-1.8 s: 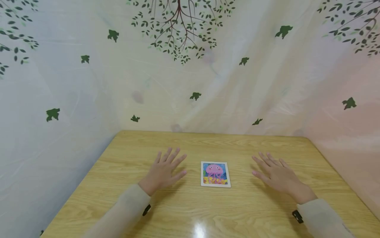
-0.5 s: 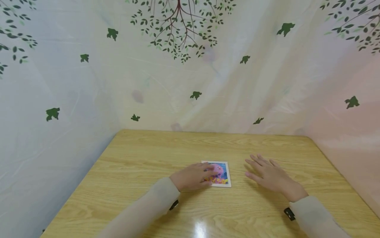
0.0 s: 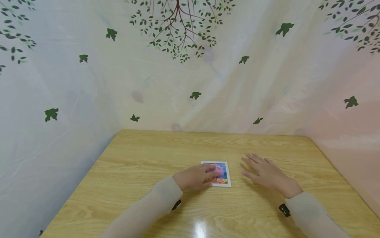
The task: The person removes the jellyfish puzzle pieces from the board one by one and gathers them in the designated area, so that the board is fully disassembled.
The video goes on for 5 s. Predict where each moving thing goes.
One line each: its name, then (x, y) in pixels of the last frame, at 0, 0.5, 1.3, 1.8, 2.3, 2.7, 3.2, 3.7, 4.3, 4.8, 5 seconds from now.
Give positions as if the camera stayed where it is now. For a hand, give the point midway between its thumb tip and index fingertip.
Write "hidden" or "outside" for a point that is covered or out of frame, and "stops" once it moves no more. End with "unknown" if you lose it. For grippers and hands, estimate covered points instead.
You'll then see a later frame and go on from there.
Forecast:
blue and pink corner puzzle piece: (222, 167) (222, 167) (222, 167) (222, 167) (223, 167) (223, 167) (223, 167) (223, 165) (224, 164) (241, 163) (250, 163)
right hand: (242, 165) (234, 166) (224, 168) (224, 169) (225, 168) (225, 168) (225, 167) (225, 167) (226, 164) (242, 163) (250, 163)

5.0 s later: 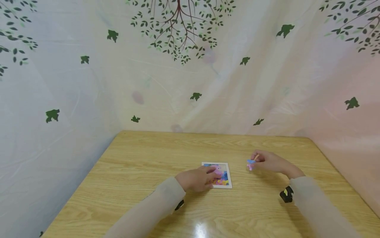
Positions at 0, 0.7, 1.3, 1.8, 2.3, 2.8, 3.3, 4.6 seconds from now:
blue and pink corner puzzle piece: (251, 164) (271, 166) stops
right hand: (251, 164) (271, 165) (271, 166) (271, 165) (269, 163) (254, 161) (235, 162) (218, 168)

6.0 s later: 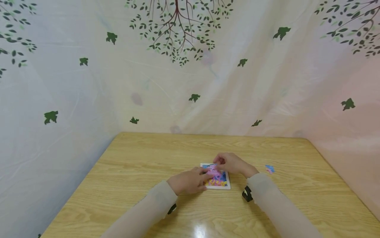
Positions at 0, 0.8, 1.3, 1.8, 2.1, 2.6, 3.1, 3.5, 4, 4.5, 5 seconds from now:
pink puzzle piece with jellyfish eyes: (213, 167) (223, 167) (245, 166) (258, 167) stops
right hand: (215, 166) (223, 166) (244, 163) (256, 165) (258, 166) (258, 166) (258, 166) (257, 164) (250, 162) (232, 162) (216, 164)

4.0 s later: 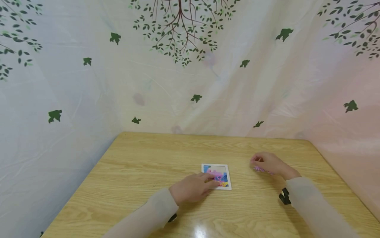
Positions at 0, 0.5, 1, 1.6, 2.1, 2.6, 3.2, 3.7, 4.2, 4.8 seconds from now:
right hand: (251, 163) (233, 163) (217, 164) (211, 167) (210, 169) (210, 170) (210, 169) (211, 169) (210, 166) (214, 162)

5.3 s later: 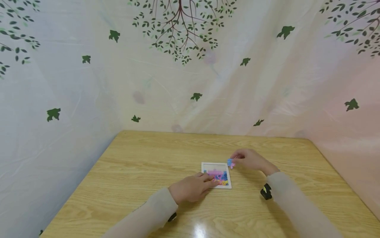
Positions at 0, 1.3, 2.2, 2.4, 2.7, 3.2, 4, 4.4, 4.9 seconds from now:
light blue and pink corner puzzle piece: (231, 163) (249, 166) stops
right hand: (232, 160) (250, 164) (244, 164) (240, 166) (234, 169) (228, 173) stops

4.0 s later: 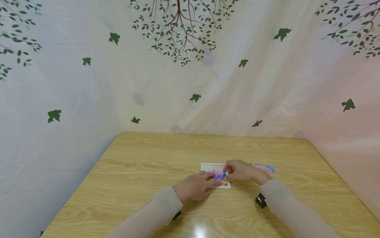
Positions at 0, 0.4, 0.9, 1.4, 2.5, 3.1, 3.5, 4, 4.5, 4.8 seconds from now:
pink and dark blue edge puzzle piece: (223, 175) (223, 175) (222, 173) (223, 172) (271, 177) stops
right hand: (224, 176) (225, 176) (224, 173) (225, 170) (271, 174) (273, 176) (273, 176) (273, 175) (271, 173) (267, 172)

